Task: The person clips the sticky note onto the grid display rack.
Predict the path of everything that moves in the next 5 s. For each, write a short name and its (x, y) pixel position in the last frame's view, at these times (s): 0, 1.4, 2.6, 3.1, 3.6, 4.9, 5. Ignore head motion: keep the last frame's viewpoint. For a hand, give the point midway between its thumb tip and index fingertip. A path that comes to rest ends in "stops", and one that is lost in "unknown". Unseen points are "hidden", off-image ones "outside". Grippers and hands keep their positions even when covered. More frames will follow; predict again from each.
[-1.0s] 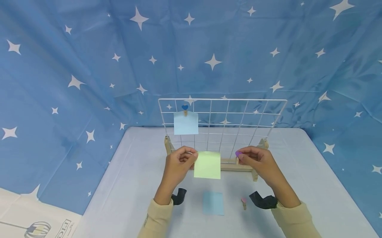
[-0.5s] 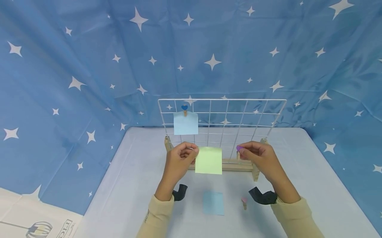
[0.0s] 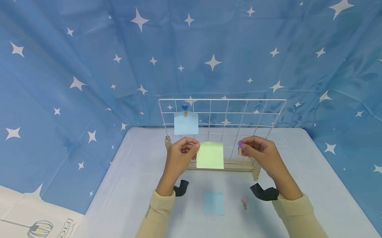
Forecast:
green sticky note: (210, 155) (213, 145) (215, 138) (216, 134) (216, 133) (217, 127) (217, 126)
purple heart clothespin: (240, 147) (239, 138) (237, 130) (237, 128) (236, 126) (231, 119) (231, 118)
left hand: (203, 146) (205, 136) (209, 128) (209, 124) (209, 123) (211, 116) (211, 116)
right hand: (244, 146) (243, 138) (241, 128) (241, 126) (240, 124) (236, 117) (235, 116)

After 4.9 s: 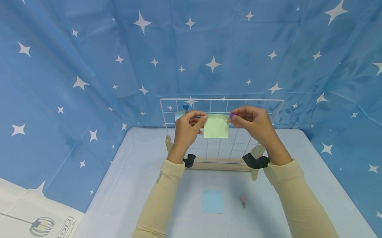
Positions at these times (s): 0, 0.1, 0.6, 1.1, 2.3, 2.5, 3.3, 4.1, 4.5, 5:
purple heart clothespin: (230, 118) (230, 118) (227, 115) (225, 111) (219, 109) stops
left hand: (211, 116) (211, 116) (211, 115) (211, 114) (211, 114) (210, 115) (209, 125) (210, 139) (211, 145) unknown
right hand: (235, 117) (234, 116) (232, 113) (230, 109) (227, 110) (229, 113) (231, 126) (235, 139) (239, 145) (242, 151)

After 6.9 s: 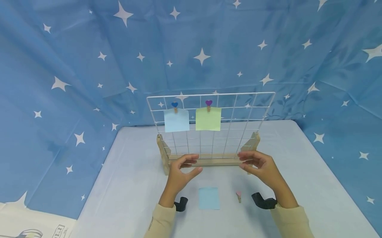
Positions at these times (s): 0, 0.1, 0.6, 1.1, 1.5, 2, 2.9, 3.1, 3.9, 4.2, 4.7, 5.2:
light blue sticky note: (209, 198) (209, 198) (209, 198) (209, 198) (209, 198) (209, 198) (209, 198) (209, 198) (209, 199) (209, 198) (207, 193) (207, 186)
pink heart clothespin: (239, 196) (239, 196) (239, 196) (239, 196) (239, 196) (239, 196) (239, 196) (239, 196) (239, 197) (240, 196) (244, 186) (245, 175)
left hand: (203, 163) (203, 164) (203, 169) (203, 172) (203, 174) (203, 179) (202, 187) (202, 188) (202, 193) (201, 191) (200, 188) (200, 181)
right hand: (244, 162) (244, 163) (245, 168) (244, 171) (244, 175) (244, 179) (243, 187) (243, 188) (242, 196) (243, 196) (246, 185) (247, 173)

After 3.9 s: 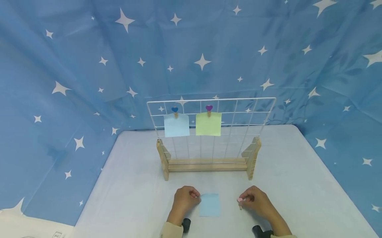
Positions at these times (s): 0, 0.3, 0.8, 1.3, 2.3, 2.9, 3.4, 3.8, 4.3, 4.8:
light blue sticky note: (209, 205) (209, 204) (207, 198) (207, 192) (207, 181) (213, 175) (216, 170) (217, 166) (220, 161) (224, 155)
pink heart clothespin: (240, 203) (241, 203) (245, 192) (246, 181) (251, 172) (254, 168) (254, 166) (254, 165) (255, 160) (256, 159)
left hand: (202, 199) (201, 197) (200, 193) (200, 186) (200, 173) (205, 167) (206, 162) (208, 158) (211, 153) (215, 147)
right hand: (243, 202) (244, 202) (247, 191) (249, 179) (254, 168) (257, 164) (257, 164) (258, 163) (258, 159) (259, 156)

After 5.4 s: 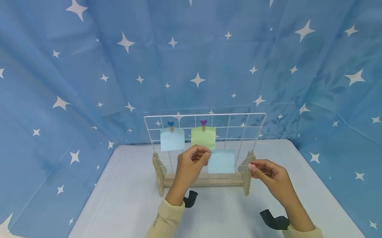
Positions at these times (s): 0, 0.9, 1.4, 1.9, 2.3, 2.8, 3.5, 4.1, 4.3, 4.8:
light blue sticky note: (221, 161) (225, 153) (227, 150) (230, 145) (233, 141) (234, 140) (235, 138) stops
pink heart clothespin: (251, 171) (252, 155) (250, 149) (251, 145) (253, 139) (252, 136) (251, 130) (249, 127) (247, 126) (243, 123)
left hand: (213, 154) (218, 145) (220, 141) (223, 138) (225, 134) (227, 132) (228, 130) stops
right hand: (254, 167) (254, 152) (253, 146) (254, 141) (255, 136) (256, 133) (256, 127) (253, 123) (252, 123) (249, 120)

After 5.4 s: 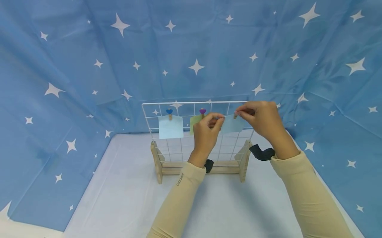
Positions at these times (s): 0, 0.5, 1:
left hand: (227, 118) (225, 120) (212, 127)
right hand: (240, 111) (242, 112) (247, 117)

